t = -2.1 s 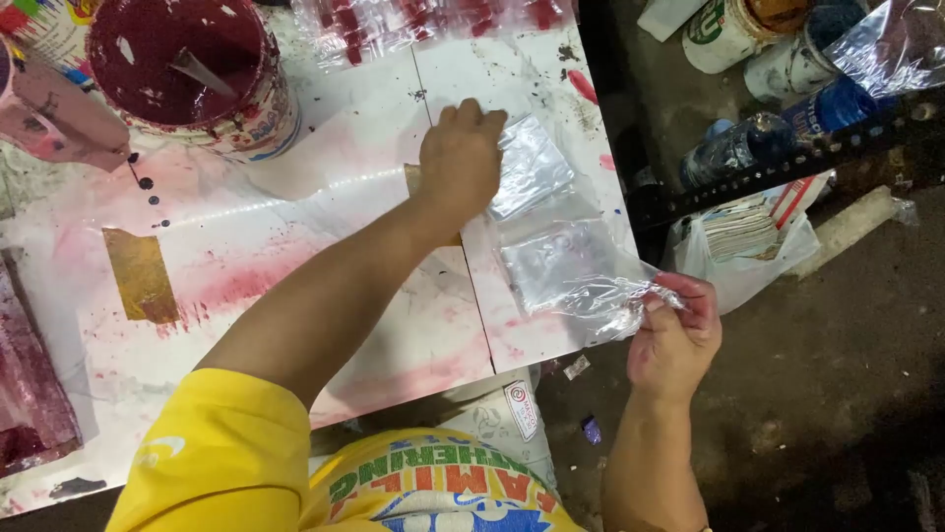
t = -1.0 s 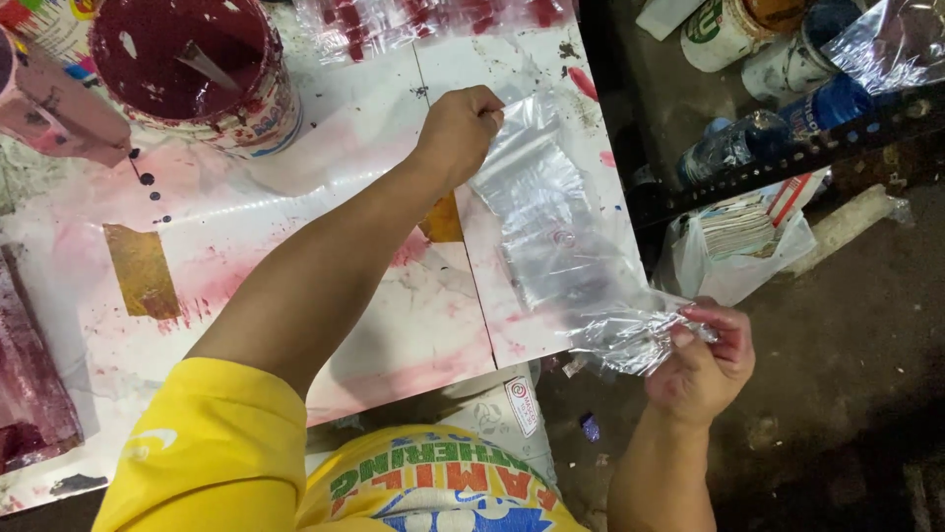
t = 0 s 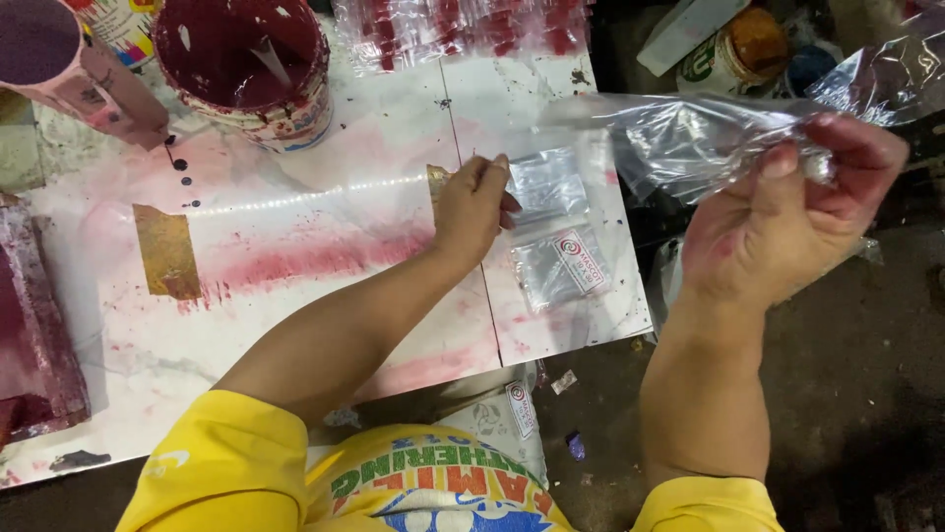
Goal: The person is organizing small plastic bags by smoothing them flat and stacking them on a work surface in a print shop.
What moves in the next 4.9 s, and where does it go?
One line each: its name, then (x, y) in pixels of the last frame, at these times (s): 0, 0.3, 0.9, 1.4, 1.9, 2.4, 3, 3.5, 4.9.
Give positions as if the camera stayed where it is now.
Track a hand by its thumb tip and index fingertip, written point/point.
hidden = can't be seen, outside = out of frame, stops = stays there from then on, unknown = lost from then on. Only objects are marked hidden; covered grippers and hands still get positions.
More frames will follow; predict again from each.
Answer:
clear plastic bag: (694, 140) (568, 207) (552, 208) (552, 194) (551, 194) (551, 186) (559, 167) (587, 144) (550, 209)
left hand: (504, 161)/(507, 187) (487, 125)/(500, 164) (518, 116)/(519, 119) (521, 83)/(517, 97) (550, 99)/(517, 110) (535, 78)/(522, 96) (551, 48)/(547, 66) (604, 57)/(590, 76) (512, 129)/(513, 133)
right hand: (780, 157)/(828, 139) (627, 271)/(646, 255) (605, 300)/(605, 284) (597, 301)/(600, 283) (546, 279)/(561, 244) (550, 289)/(561, 260) (548, 285)/(561, 254) (530, 260)/(553, 212) (538, 283)/(550, 260)

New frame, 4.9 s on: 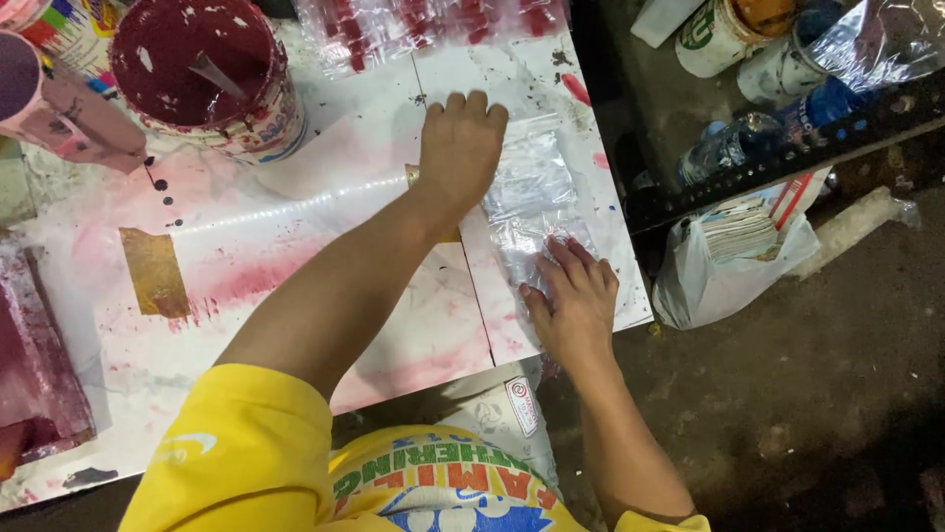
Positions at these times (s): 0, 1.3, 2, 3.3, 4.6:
clear plastic bag: (532, 207) (569, 248) (555, 239) (544, 215) (562, 258)
left hand: (487, 126)/(488, 131) (551, 233)/(551, 227) (558, 259)/(546, 209) (508, 187)/(511, 197) (529, 234)/(532, 212)
right hand: (524, 284)/(536, 260) (604, 253)/(613, 237) (569, 209)/(570, 226) (576, 225)/(580, 232) (598, 300)/(592, 297)

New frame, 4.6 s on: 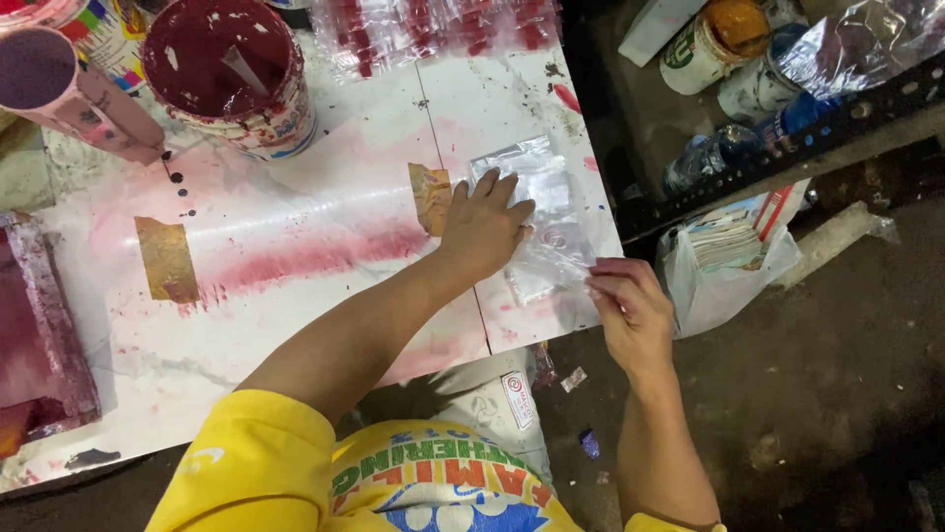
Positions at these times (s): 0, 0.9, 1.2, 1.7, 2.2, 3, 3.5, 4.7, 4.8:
clear plastic bag: (558, 248) (578, 211) (577, 229) (575, 234) (562, 222) (512, 97) (544, 141) (379, 162) (326, 172)
left hand: (526, 229)/(530, 208) (553, 222)/(560, 192) (554, 239)/(556, 221) (546, 236)/(548, 223) (542, 211)/(539, 220) (523, 6)/outside (542, 58)/(528, 75) (249, 125)/(244, 127) (188, 151)/(167, 157)
right hand: (592, 284)/(586, 282) (617, 199)/(619, 199) (606, 223)/(611, 220) (608, 230)/(619, 229) (555, 262)/(551, 256) (528, 269)/(527, 247) (555, 219)/(586, 172) (432, 230)/(451, 150) (407, 255)/(409, 240)

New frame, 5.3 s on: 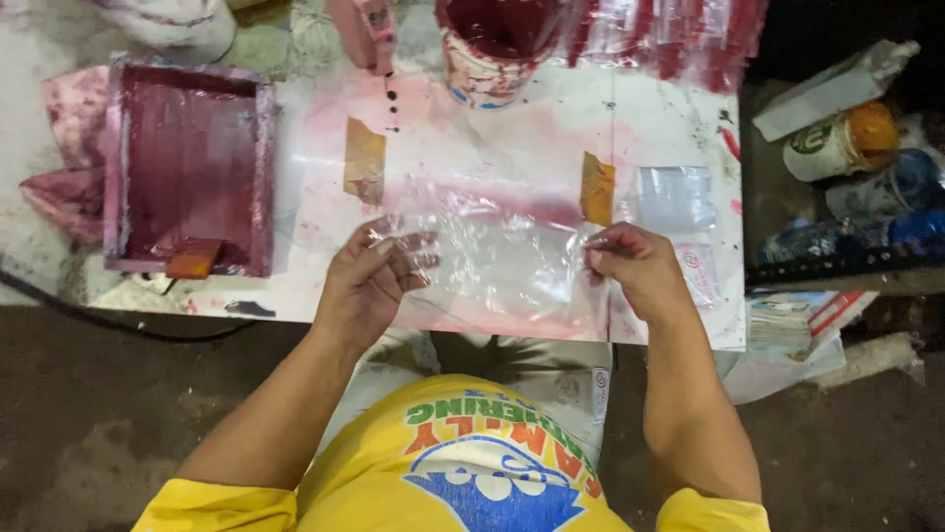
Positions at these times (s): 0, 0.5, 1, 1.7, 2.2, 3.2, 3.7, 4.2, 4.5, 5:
clear plastic bag: (495, 263) (489, 283) (493, 283) (482, 271) (472, 277) (468, 272) (475, 272) (483, 274) (476, 261) (477, 261)
left hand: (389, 244)/(383, 233) (400, 250)/(395, 260) (392, 249)/(382, 258) (367, 225)/(366, 241) (349, 218)/(347, 225) (347, 224)/(348, 229) (371, 230)/(359, 234) (369, 246)/(366, 251) (377, 234)/(367, 236) (387, 230)/(375, 234)
right hand: (587, 258)/(593, 245) (574, 268)/(577, 248) (590, 260)/(602, 256) (589, 258)/(588, 258) (585, 261)/(592, 258) (593, 269)/(609, 243) (594, 260)/(609, 246) (610, 253)/(619, 238) (574, 257)/(577, 238) (544, 276)/(547, 257)

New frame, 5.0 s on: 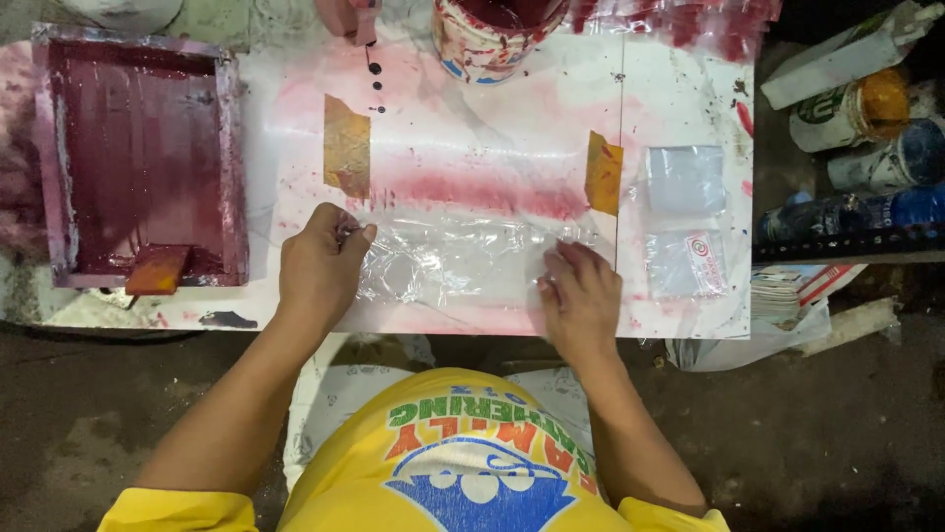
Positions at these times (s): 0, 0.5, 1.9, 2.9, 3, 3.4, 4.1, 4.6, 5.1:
clear plastic bag: (470, 263) (465, 261) (461, 258) (446, 257) (447, 258) (448, 256) (444, 255) (442, 258) (453, 258)
left hand: (369, 234)/(356, 237) (365, 230)/(353, 235) (422, 313)/(365, 240) (383, 292)/(328, 239) (356, 295)/(322, 260) (344, 281)/(328, 291) (336, 281)/(329, 283) (321, 286)/(313, 267) (462, 372)/(407, 279)
right hand: (541, 276)/(544, 256) (525, 276)/(533, 246) (513, 292)/(535, 245) stops

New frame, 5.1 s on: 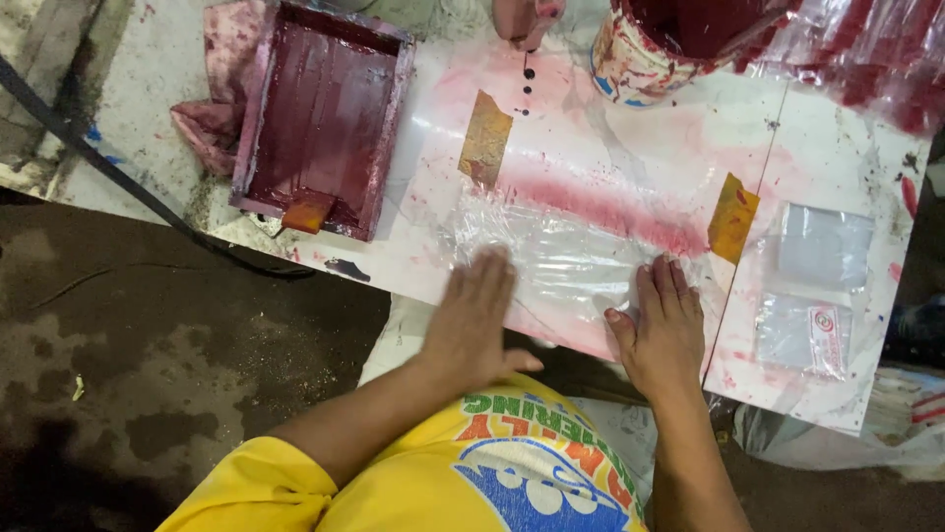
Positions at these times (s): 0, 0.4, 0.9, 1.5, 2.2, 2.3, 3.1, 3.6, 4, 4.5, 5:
left hand: (542, 374)/(510, 271) (499, 330)/(442, 248) (576, 342)/(559, 251) (454, 268)/(425, 244) (469, 264)/(455, 228) (477, 255)/(453, 226) (467, 243)/(459, 252) (472, 256)/(464, 222) (465, 236)/(455, 226) (463, 250)/(462, 248) (470, 253)/(474, 246)

